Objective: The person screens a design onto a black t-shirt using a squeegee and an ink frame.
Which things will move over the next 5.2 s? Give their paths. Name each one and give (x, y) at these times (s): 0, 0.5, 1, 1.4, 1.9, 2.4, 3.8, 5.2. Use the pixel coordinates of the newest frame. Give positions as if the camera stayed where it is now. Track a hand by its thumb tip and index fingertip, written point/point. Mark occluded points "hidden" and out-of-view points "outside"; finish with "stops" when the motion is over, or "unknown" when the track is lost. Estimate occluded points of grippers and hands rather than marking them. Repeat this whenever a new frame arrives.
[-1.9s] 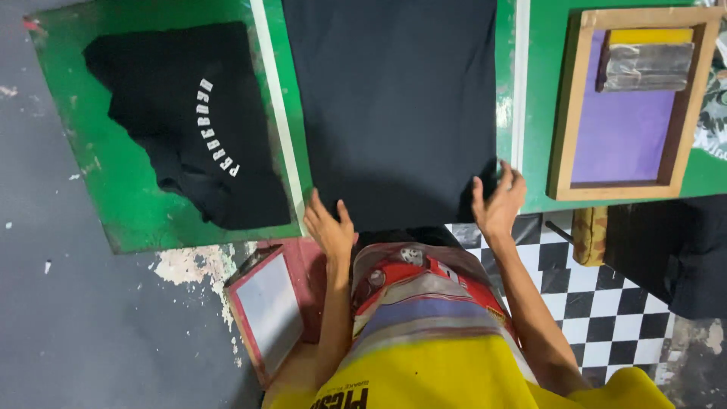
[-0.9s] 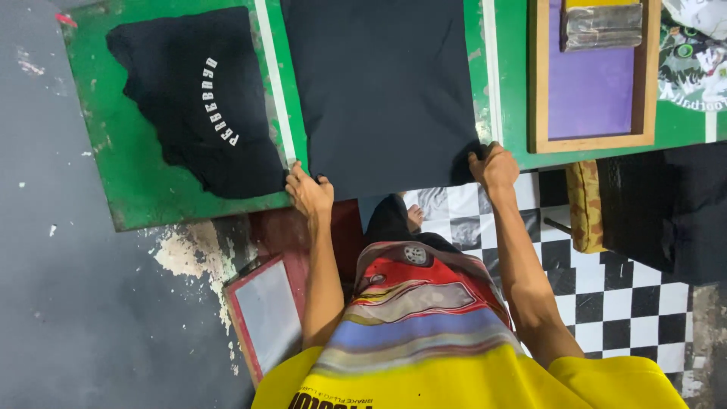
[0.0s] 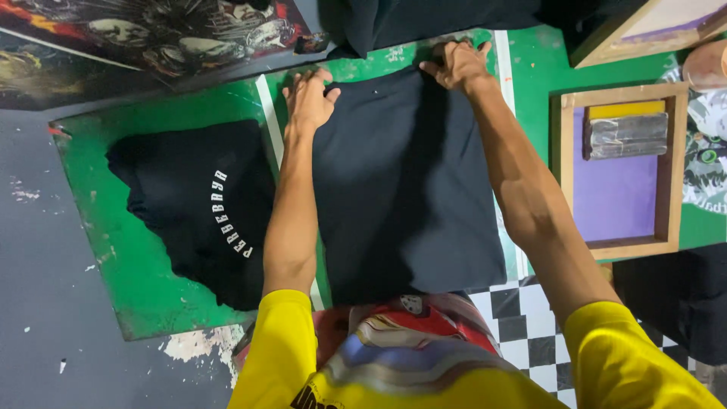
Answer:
plain black t-shirt: (403, 187) (400, 194) (400, 197) (391, 168) stops
wooden frame with purple screen: (621, 173) (621, 173) (621, 173) (621, 173) (621, 173) (621, 173) (696, 175) (582, 207)
left hand: (335, 92)/(326, 75) (337, 98)/(327, 85) (334, 97)/(327, 87) (349, 124)/(340, 104) (370, 207)/(360, 182) (377, 265)/(362, 244) (641, 208)/(629, 203) (537, 206)/(521, 195)
right hand: (424, 66)/(439, 60) (423, 76)/(431, 75) (424, 74)/(435, 64) (407, 115)/(411, 88) (416, 195)/(419, 166) (454, 257)/(463, 230) outside (623, 218)/(640, 207)

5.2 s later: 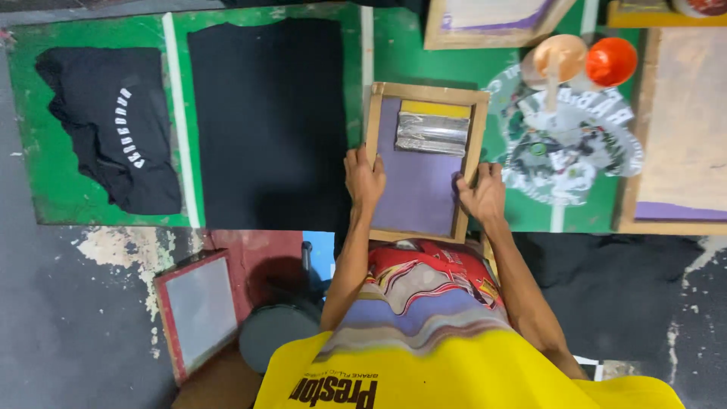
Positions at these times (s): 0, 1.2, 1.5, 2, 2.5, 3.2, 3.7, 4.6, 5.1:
wooden frame with purple screen: (420, 162) (254, 114) (249, 112) (247, 110) (230, 97) (227, 88) (230, 87) (241, 94) (238, 93)
squeegee with yellow blade: (433, 127) (433, 127) (433, 127) (433, 127) (282, 81) (263, 72) (254, 67) (274, 153) (260, 75)
left hand: (378, 157)/(364, 145) (227, 119)/(216, 110) (226, 119)/(214, 110) (224, 118)/(210, 108) (257, 105)/(269, 68) (237, 76)/(245, 52) (236, 75)/(235, 49) (254, 154)/(255, 138) (239, 82)/(236, 54)
right hand: (458, 178)/(477, 170) (305, 123)/(319, 118) (302, 124)/(316, 116) (297, 121)/(309, 115) (292, 128)/(303, 107) (293, 126)/(300, 105) (294, 126)/(300, 103) (298, 123)/(308, 102) (302, 126)/(309, 104)

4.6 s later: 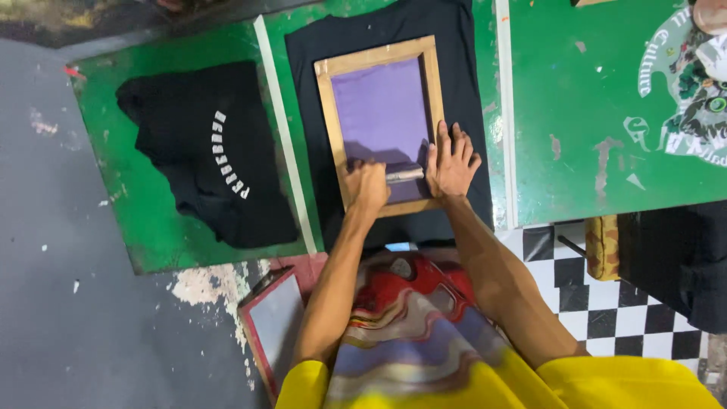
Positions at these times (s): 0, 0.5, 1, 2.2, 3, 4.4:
squeegee with yellow blade: (386, 176) (371, 92) (387, 190) (374, 138) (383, 193) (374, 97)
left hand: (382, 186)/(380, 167) (360, 108)/(359, 77) (385, 200)/(381, 178) (374, 157)/(366, 126) (379, 208)/(377, 181) (363, 116)/(364, 84)

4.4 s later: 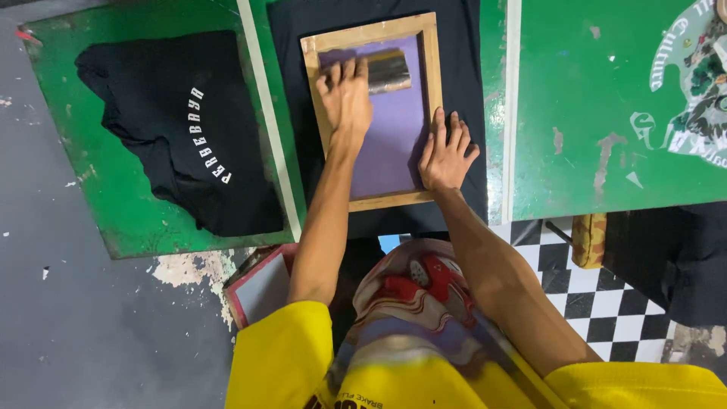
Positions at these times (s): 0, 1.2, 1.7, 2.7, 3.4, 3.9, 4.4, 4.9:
wooden frame with purple screen: (377, 112) (380, 142) (383, 150) (389, 170) (382, 137) (375, 124) stops
squeegee with yellow blade: (371, 74) (376, 95) (376, 95) (376, 95) (376, 95) (369, 83) (372, 73) (381, 183)
left hand: (359, 95)/(361, 59) (354, 224)/(350, 203) (349, 228)/(349, 214) (349, 245)/(349, 226) (351, 222)/(346, 203) (360, 113)/(372, 74) (364, 96)/(371, 54) (382, 194)/(384, 166)
right hand: (432, 136)/(441, 109) (412, 203)/(431, 166) (427, 230)/(428, 212) (433, 251)/(444, 226) (424, 225)/(432, 196) (423, 136)/(431, 111) (430, 134)/(430, 111) (430, 134)/(432, 110)

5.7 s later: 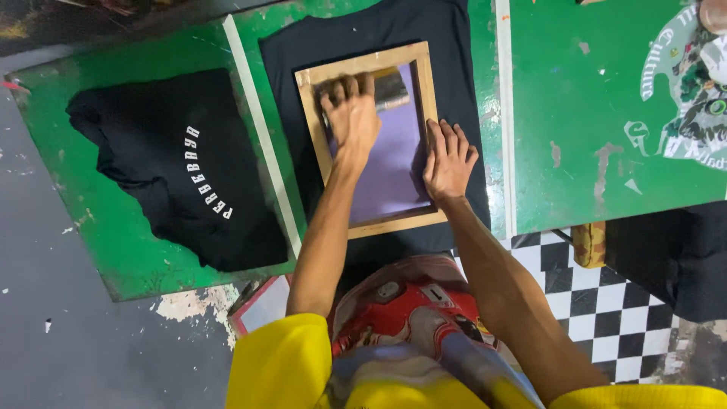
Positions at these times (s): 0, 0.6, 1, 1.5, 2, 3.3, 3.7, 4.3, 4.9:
squeegee with yellow blade: (369, 92) (383, 170) (374, 98) (388, 204) (372, 93) (372, 101) (384, 204) (369, 101) (370, 109)
left hand: (369, 115)/(366, 77) (384, 185)/(382, 154) (373, 120)/(370, 83) (390, 217)/(390, 191) (368, 112)/(370, 76) (370, 124)/(371, 90) (384, 215)/(384, 190) (366, 117)/(371, 83) (367, 188)/(356, 154)
right hand: (432, 149)/(433, 120) (434, 147)/(434, 119) (434, 150)/(436, 121) (434, 150)/(435, 122) (435, 151)/(435, 121) (435, 149)/(436, 120) (433, 150)/(434, 121) (434, 151)/(435, 124) (436, 157)/(440, 133)

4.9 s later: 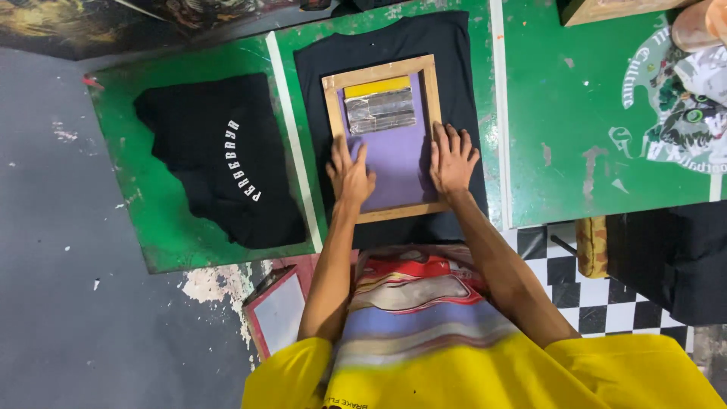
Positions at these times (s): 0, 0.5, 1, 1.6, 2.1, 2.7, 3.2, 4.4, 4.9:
wooden frame with purple screen: (386, 140) (383, 141) (382, 163) (385, 170) (387, 159) (383, 137) (377, 124) (372, 124) (372, 120)
squeegee with yellow blade: (379, 106) (379, 106) (379, 106) (379, 106) (379, 106) (379, 106) (371, 88) (381, 62) (392, 147)
left hand: (373, 176)/(364, 144) (360, 221)/(357, 207) (356, 234)/(353, 216) (356, 240)/(348, 220) (359, 233)/(357, 218) (366, 218)/(360, 200) (364, 113)/(372, 84) (372, 79)/(375, 58) (394, 166)/(392, 133)
right hand: (435, 146)/(439, 123) (426, 220)/(429, 198) (424, 235)/(431, 212) (431, 231)/(442, 207) (430, 228)/(439, 206) (422, 213)/(430, 184) (426, 129)/(434, 114) (433, 131)/(432, 120) (439, 125)/(435, 118)

